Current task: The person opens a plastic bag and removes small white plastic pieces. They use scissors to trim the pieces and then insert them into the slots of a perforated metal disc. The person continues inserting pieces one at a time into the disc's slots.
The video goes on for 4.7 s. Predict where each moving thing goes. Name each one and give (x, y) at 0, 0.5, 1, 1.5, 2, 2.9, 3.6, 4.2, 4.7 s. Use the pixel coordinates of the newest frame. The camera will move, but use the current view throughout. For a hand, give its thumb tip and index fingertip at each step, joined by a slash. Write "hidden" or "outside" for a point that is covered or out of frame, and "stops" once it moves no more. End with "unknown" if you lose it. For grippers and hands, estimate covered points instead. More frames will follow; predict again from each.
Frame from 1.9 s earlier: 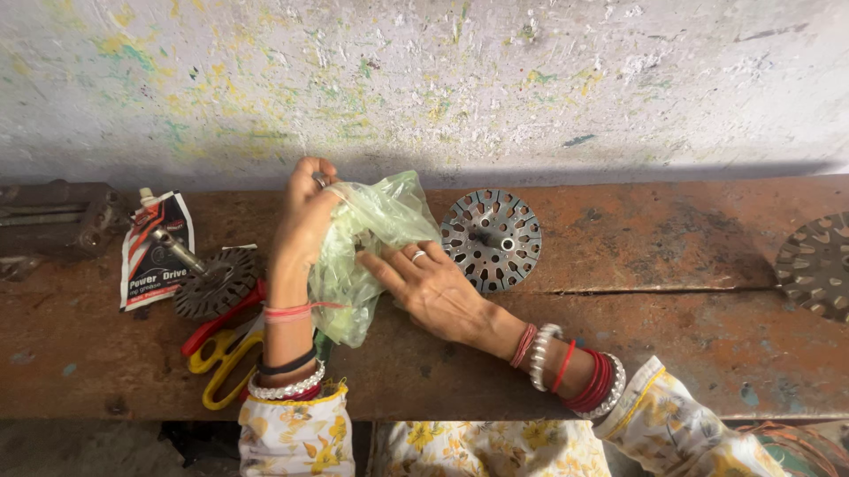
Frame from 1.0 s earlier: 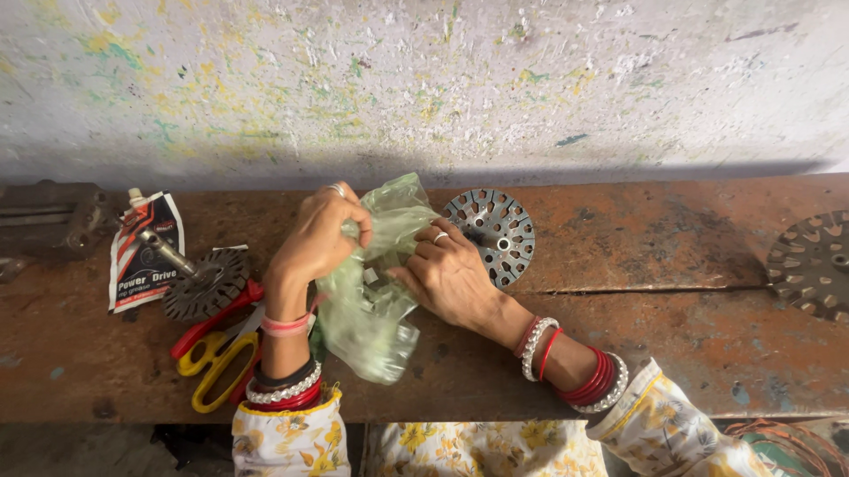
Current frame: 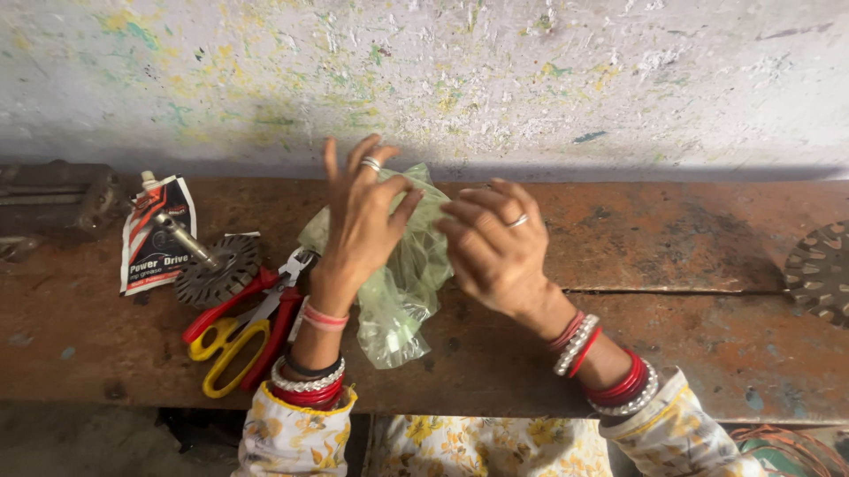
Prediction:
green plastic bag: (398, 265) (372, 257) (376, 259) (400, 271) (403, 275) (401, 266) (402, 268) (398, 263) (390, 249)
perforated metal disc with shaft: (493, 235) (488, 238) (528, 218) (531, 227) stops
left hand: (420, 195)/(408, 194) (433, 221)/(445, 179) (432, 222)/(443, 199) (411, 267)/(384, 190) (370, 254)/(397, 211) (356, 247)/(408, 195) (405, 270)/(406, 178) (411, 269)/(390, 193) (382, 241)/(356, 175)
right hand: (458, 237)/(448, 225) (474, 234)/(492, 231) (521, 190)/(540, 202) (504, 236)/(519, 220) (426, 303)/(408, 284) (408, 247)/(381, 210) (398, 250)/(389, 219) (401, 246)/(399, 230) (409, 217)/(402, 212)

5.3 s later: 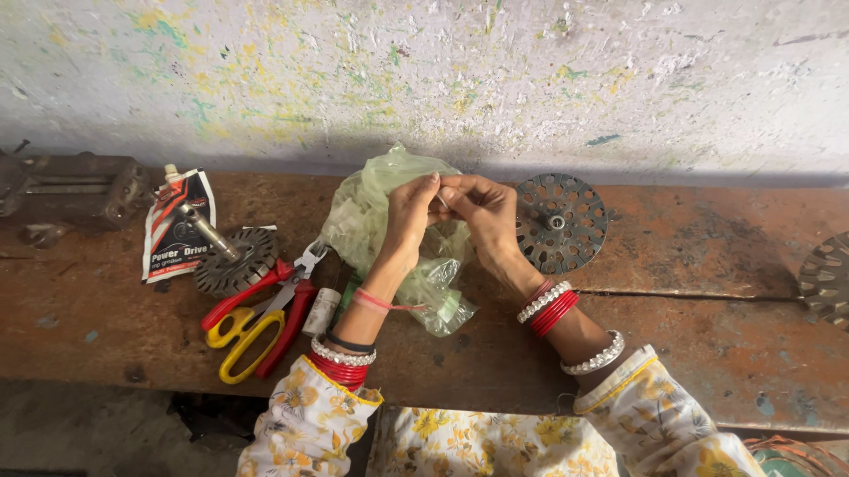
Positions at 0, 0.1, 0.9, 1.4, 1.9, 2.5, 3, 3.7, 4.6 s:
green plastic bag: (391, 232) (391, 232) (408, 239) (410, 239) (415, 239) (415, 239) (411, 236) (423, 238) (417, 240)
bunch of small white plastic pieces: hidden hidden (387, 226) (392, 227) (403, 229) (401, 230) (401, 241) (456, 258) (466, 310)
left hand: (434, 177)/(451, 187) (435, 182)/(448, 189) (363, 222)/(355, 187) (379, 241)/(349, 178) (364, 222)/(362, 173) (363, 222)/(364, 183) (352, 207)/(345, 178) (446, 269)/(418, 182) (407, 287)/(397, 221)
right hand: (448, 191)/(444, 180) (449, 191)/(446, 177) (398, 240)/(386, 202) (409, 230)/(397, 204) (399, 252)/(393, 207) (383, 259)/(393, 200) (401, 229)/(401, 214) (453, 228)/(450, 237) (518, 295)/(482, 274)

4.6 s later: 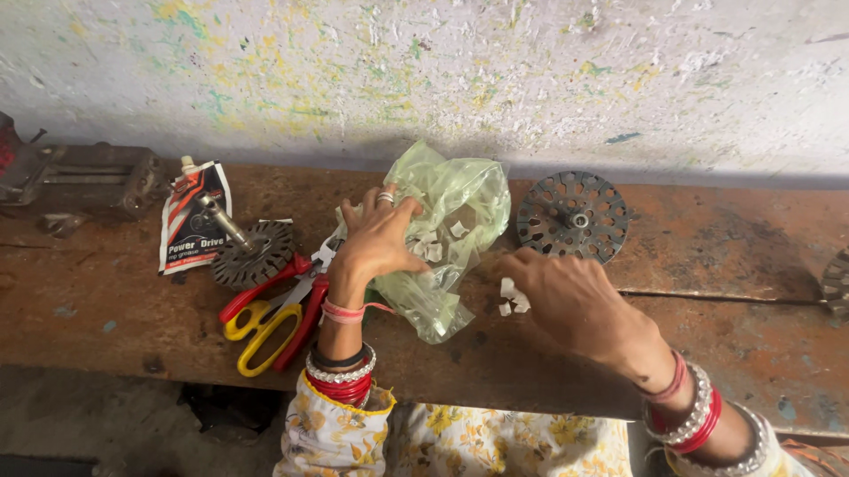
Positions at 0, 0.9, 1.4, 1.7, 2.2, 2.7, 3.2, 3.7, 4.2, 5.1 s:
green plastic bag: (438, 232) (430, 234) (436, 238) (422, 235) (421, 237) (414, 239) (416, 214) (104, 97) (98, 200) (112, 220)
yellow-handled scissors: (284, 305) (284, 305) (284, 305) (284, 305) (284, 305) (284, 305) (284, 305) (284, 305) (284, 305) (300, 292)
left hand: (427, 279)/(417, 213) (417, 286)/(407, 197) (447, 257)/(417, 177) (487, 281)/(488, 186) (454, 281)/(439, 181) (435, 256)/(431, 186) (411, 205)/(422, 202) (82, 116)/(87, 119) (93, 206)/(96, 162) (303, 303)/(282, 289)
right hand: (541, 288)/(504, 267) (432, 261)/(420, 250) (494, 290)/(479, 271) (537, 272)/(525, 259) (500, 252)/(480, 238) (461, 224)/(448, 208) (534, 274)/(523, 263) (550, 294)/(537, 282) (553, 295)/(540, 284) (556, 302)/(548, 291)

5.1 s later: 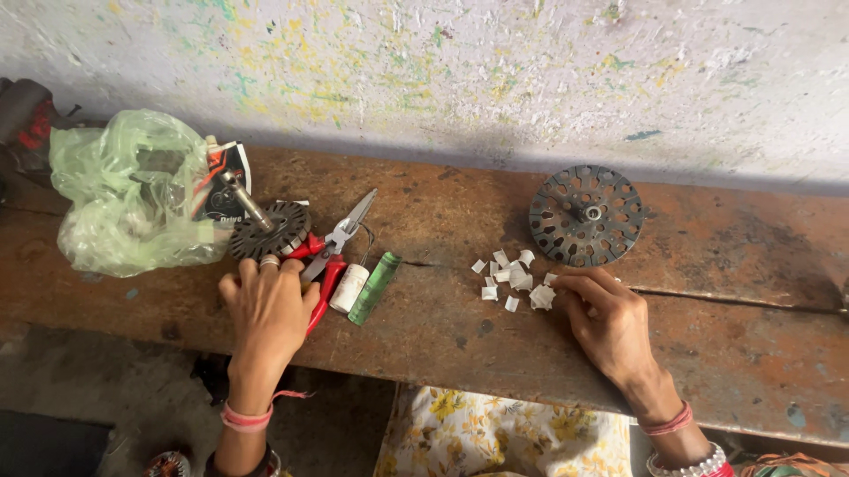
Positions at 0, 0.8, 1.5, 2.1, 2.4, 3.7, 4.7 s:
yellow-handled scissors: (313, 269) (293, 282) (252, 275) (561, 243) (618, 289) (666, 291) (689, 289)
left hand: (316, 282)/(296, 268) (291, 285)/(297, 282) (219, 324)/(212, 320) (516, 263)/(509, 274) (483, 286)/(484, 284) (511, 259)/(509, 247) (497, 236)/(512, 228)
right hand: (566, 292)/(559, 280) (572, 287)/(565, 276) (566, 276)/(560, 264) (570, 218)/(549, 228) (596, 271)/(578, 268) (581, 281)/(579, 265) (607, 281)/(606, 268)

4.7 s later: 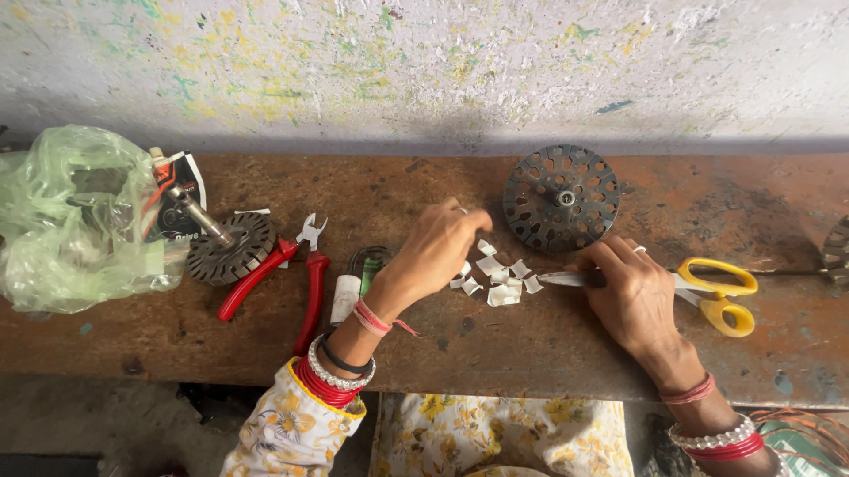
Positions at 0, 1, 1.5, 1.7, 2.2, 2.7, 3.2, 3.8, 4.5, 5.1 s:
single small white plastic piece: hidden hidden hidden hidden hidden hidden hidden hidden (515, 271) (528, 256)
left hand: (468, 236)/(483, 226) (466, 243)/(475, 235) (467, 234)/(475, 236) (462, 209)/(472, 202) (492, 258)/(496, 251) (458, 192)/(451, 160) (502, 253)/(497, 248) (500, 281)/(485, 264) (503, 275)/(511, 263) (518, 258)/(518, 254)
right hand: (587, 276)/(585, 263) (565, 278)/(582, 263) (563, 280)/(580, 262) (558, 285)/(580, 262) (559, 288)/(579, 262) (560, 287)/(576, 266) (567, 292)/(573, 272) (578, 298)/(571, 281) (582, 301)/(574, 282) (551, 279)/(553, 264)

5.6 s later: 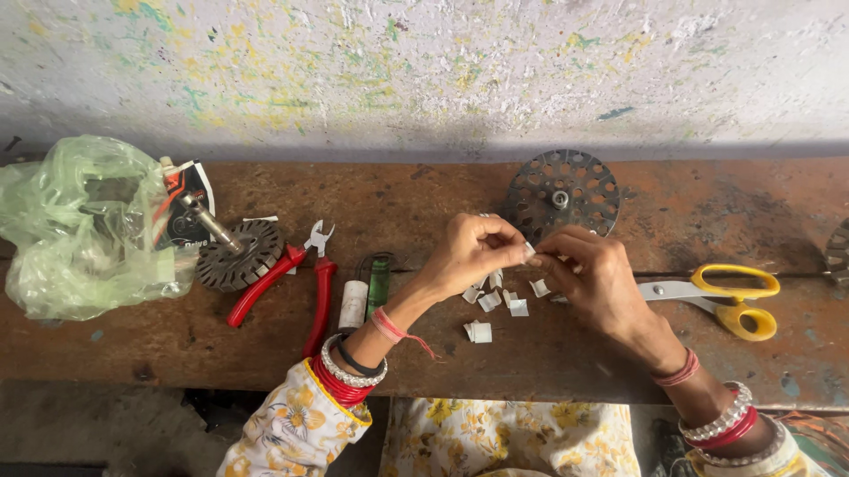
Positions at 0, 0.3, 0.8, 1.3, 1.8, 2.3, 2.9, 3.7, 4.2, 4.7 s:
single small white plastic piece: (529, 250) (526, 256) (525, 253) (524, 257) (521, 254) (518, 251) (492, 224) (492, 224) (501, 273) (501, 275)
left hand: (521, 253)/(521, 249) (521, 250)/(524, 243) (521, 245)/(521, 245) (519, 248)/(521, 247) (521, 264)/(521, 261) (515, 250)/(519, 240) (490, 226)/(494, 218) (489, 227)/(491, 215) (500, 271)/(495, 262) (500, 272)/(496, 264)
right hand: (537, 262)/(536, 253) (531, 263)/(535, 258) (544, 256)/(533, 263) (533, 261)/(528, 263) (532, 267)/(535, 269) (532, 263)/(535, 265) (534, 296)/(539, 258) (521, 292)/(511, 263) (586, 305)/(583, 288) (593, 305)/(571, 285)

